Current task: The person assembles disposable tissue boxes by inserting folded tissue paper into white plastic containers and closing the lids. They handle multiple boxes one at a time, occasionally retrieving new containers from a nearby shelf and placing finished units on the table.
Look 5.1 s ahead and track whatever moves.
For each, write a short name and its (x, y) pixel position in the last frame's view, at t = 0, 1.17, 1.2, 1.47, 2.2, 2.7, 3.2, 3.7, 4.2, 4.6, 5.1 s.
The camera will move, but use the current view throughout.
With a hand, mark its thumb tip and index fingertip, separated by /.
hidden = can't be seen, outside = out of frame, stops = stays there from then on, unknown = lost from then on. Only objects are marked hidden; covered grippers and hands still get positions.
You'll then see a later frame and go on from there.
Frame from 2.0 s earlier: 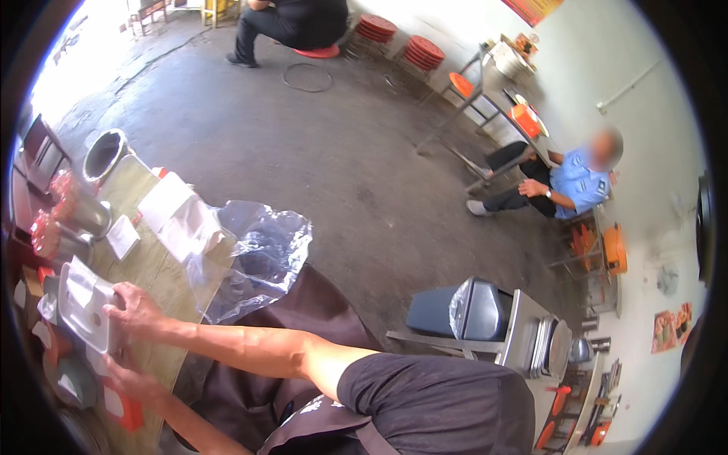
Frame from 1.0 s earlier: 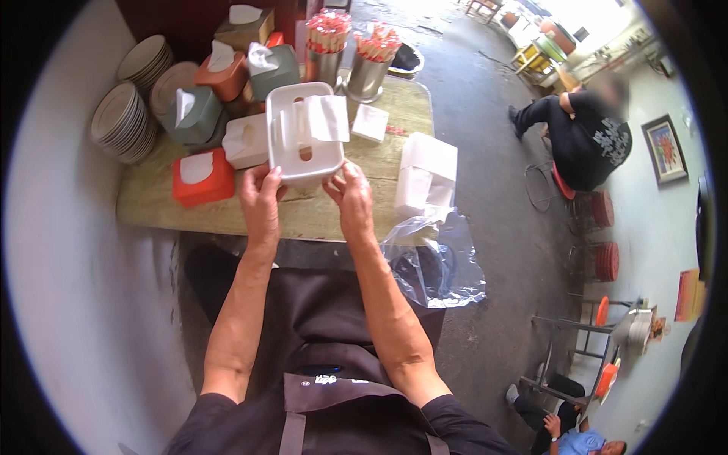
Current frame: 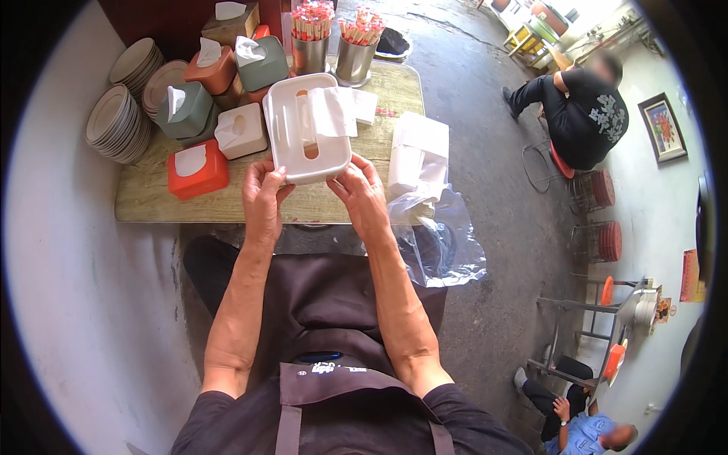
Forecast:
white plastic tissue box: (308, 129) (326, 149) (326, 150) (328, 154) (310, 170) (320, 193) (314, 196) (344, 150) (426, 98) (540, 69) (566, 72)
clear plastic bag of tissues: (423, 182) (423, 182) (423, 182) (423, 182) (411, 180) (406, 174) (402, 169) (391, 131) (402, 91) stops
left hand: (279, 168)/(276, 166) (275, 186)/(282, 173) (275, 186)/(282, 173) (276, 188)/(286, 170) (261, 210)/(273, 188) (277, 234)/(282, 219) (274, 238)/(281, 216) (273, 210)/(283, 186) (356, 142)/(353, 133) (480, 122)/(455, 114) (513, 107)/(497, 104)
right hand: (348, 168)/(345, 156) (347, 187)/(344, 171) (347, 188)/(344, 171) (346, 190)/(346, 173) (431, 199)/(438, 206) (436, 181)/(419, 196) (407, 183)/(411, 187) (393, 148)/(391, 150) (401, 153)/(405, 141) (518, 154)/(503, 144) (550, 150)/(536, 139)

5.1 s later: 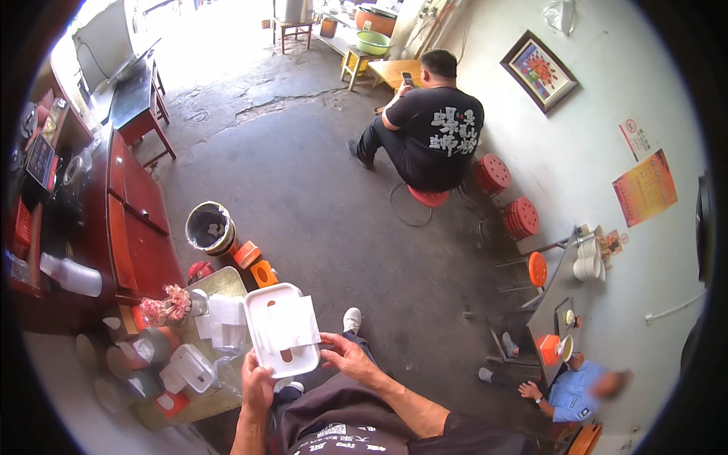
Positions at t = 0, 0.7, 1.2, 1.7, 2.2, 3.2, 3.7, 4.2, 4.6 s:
white plastic tissue box: (282, 331) (319, 176) (311, 83) (339, 53) (375, 62) (393, 66) (393, 66) (393, 66) hidden
left hand: (267, 369)/(265, 352) (288, 250)/(285, 239) (286, 136)/(287, 135) (312, 86)/(310, 89) (355, 79)/(355, 81) (371, 81)/(369, 86) (326, 133)/(327, 137) (355, 141)/(353, 143) (395, 204)/(395, 209)
right hand: (322, 351)/(316, 333) (369, 257)/(367, 249) (405, 278)/(403, 281) (372, 195)/(369, 199) (333, 226)/(332, 230) (225, 140)/(224, 144) (233, 175)/(235, 175) (238, 186)/(238, 185) (257, 179)/(258, 179)

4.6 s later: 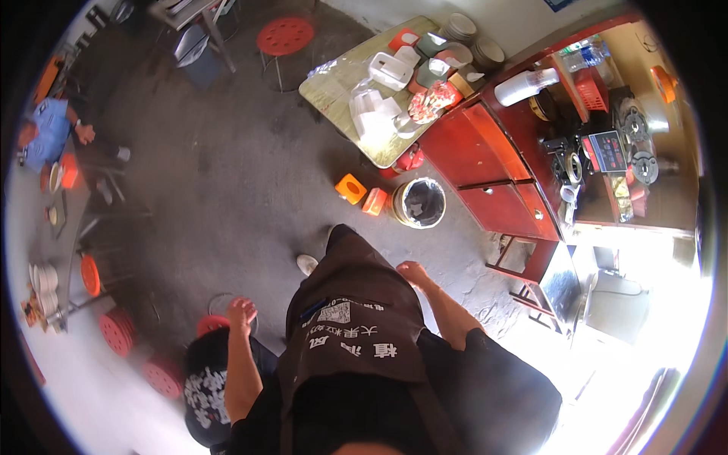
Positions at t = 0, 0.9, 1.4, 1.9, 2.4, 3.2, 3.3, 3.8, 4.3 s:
clear plastic bag of tissues: (369, 113) (371, 116) (362, 124) (359, 129) (350, 127) (344, 125) (344, 125) (351, 118) (336, 82)
left hand: (244, 300)/(243, 296) (210, 148)/(208, 147) (303, 72)/(312, 69) (343, 85)/(352, 91) (315, 97)/(326, 97) (335, 90)/(324, 93) (335, 97)/(318, 105) (335, 97)/(327, 107) (316, 97)/(316, 103)
right hand: (396, 271)/(395, 272) (354, 94)/(364, 100) (319, 109)/(316, 112) (331, 111)/(327, 124) (329, 121)/(326, 116) (315, 115)/(323, 114) (316, 115)/(324, 115) (322, 106)/(326, 104) (318, 106)/(315, 107)

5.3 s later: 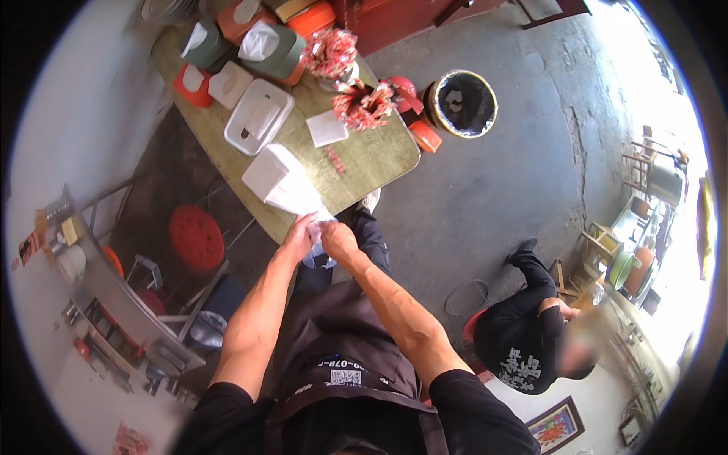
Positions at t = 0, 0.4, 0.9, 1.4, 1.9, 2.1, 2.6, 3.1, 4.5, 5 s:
small stack of white tissues: (326, 129) (326, 129) (326, 133) (338, 156) (363, 192) (361, 191) (350, 215) (362, 247) (570, 251) (620, 190)
left hand: (314, 214)/(315, 207) (326, 222)/(313, 213) (332, 222)/(312, 214) (334, 232)/(305, 228) (324, 239)/(295, 233) (318, 235)/(293, 228) (349, 224)/(341, 211) (358, 251)/(350, 234) (555, 248)/(551, 223) (612, 175)/(599, 160)
right hand: (324, 236)/(324, 230) (344, 193)/(345, 185) (334, 126)/(334, 116) (350, 159)/(354, 146) (363, 202)/(367, 200) (360, 202)/(363, 199) (355, 229)/(352, 212) (374, 251)/(368, 237) (565, 240)/(569, 233) (606, 200)/(613, 170)

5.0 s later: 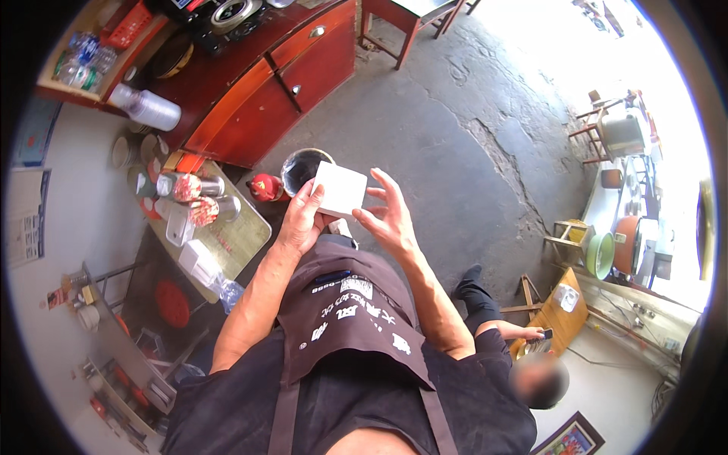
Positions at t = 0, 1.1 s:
small stack of white tissues: (338, 190) outside
left hand: (322, 184)/(333, 175) (296, 71)/(294, 82)
right hand: (357, 205)/(377, 170) outside

